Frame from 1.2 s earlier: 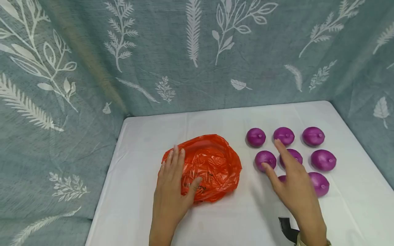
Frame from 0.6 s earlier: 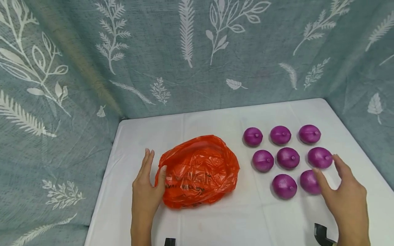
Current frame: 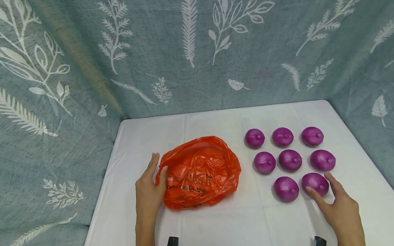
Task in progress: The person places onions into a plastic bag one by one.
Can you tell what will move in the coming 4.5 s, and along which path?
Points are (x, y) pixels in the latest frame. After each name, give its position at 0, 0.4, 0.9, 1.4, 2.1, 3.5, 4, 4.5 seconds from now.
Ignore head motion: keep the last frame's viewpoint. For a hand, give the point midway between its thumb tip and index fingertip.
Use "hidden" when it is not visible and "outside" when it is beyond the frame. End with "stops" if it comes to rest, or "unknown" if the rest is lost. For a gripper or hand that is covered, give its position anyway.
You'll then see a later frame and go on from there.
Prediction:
purple onion: (315, 185) (314, 185) (323, 174) (285, 145) (218, 134) (185, 161) (183, 162) (182, 164)
right hand: (307, 177) (305, 181) (313, 171) (276, 145) (210, 134) (176, 162) stops

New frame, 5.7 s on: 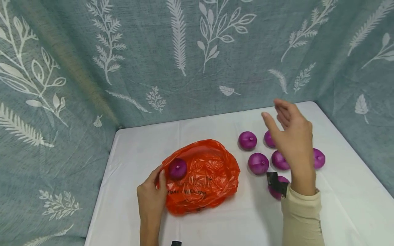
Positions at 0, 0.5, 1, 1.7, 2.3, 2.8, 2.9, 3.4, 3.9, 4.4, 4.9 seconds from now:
purple onion: (318, 159) (318, 159) (318, 159) (313, 158) (313, 158) (313, 158) (312, 158) (315, 149) (304, 133) (274, 120) (234, 120)
right hand: (260, 108) (317, 127) (310, 148) (305, 155) (305, 155) (304, 155) (305, 155) (307, 146) (296, 131) (266, 120) (226, 122)

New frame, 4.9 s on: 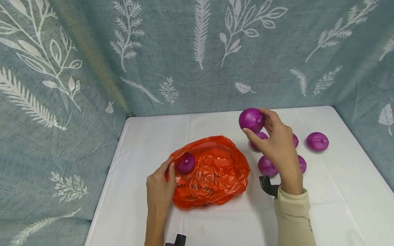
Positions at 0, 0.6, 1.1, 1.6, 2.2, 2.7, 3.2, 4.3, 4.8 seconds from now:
purple onion: (251, 120) (211, 132) (207, 146) (206, 155) (205, 156) (205, 158) stops
right hand: (242, 121) (204, 132) (199, 146) (197, 152) (196, 154) (196, 157) (199, 153) (275, 112) (318, 120)

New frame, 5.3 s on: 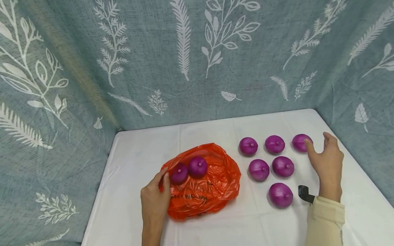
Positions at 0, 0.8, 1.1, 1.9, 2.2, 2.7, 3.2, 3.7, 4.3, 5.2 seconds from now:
purple onion: (302, 143) (302, 143) (302, 142) (303, 143) (307, 138) (313, 128) (309, 126) (291, 131) (248, 138) (216, 157)
right hand: (306, 135) (295, 139) (294, 140) (294, 139) (297, 136) (304, 126) (300, 124) (282, 130) (239, 138) (206, 155)

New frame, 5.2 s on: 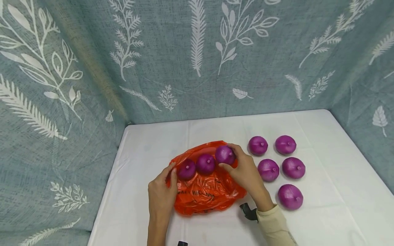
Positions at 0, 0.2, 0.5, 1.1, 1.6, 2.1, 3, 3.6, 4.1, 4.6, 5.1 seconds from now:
right hand: (215, 154) (215, 155) (215, 157) (215, 158) (223, 151) (242, 142) (298, 150) (298, 169) (285, 185) (279, 189) (278, 190)

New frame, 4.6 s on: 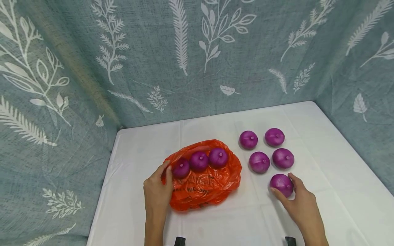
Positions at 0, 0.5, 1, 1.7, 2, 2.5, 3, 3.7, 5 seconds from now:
purple onion: (281, 186) (281, 185) (280, 186) (273, 174) (259, 169) (237, 161) (214, 158) (185, 161) (177, 187)
right hand: (270, 179) (270, 180) (268, 180) (261, 170) (247, 166) (226, 160) (203, 157) (177, 162) (167, 187)

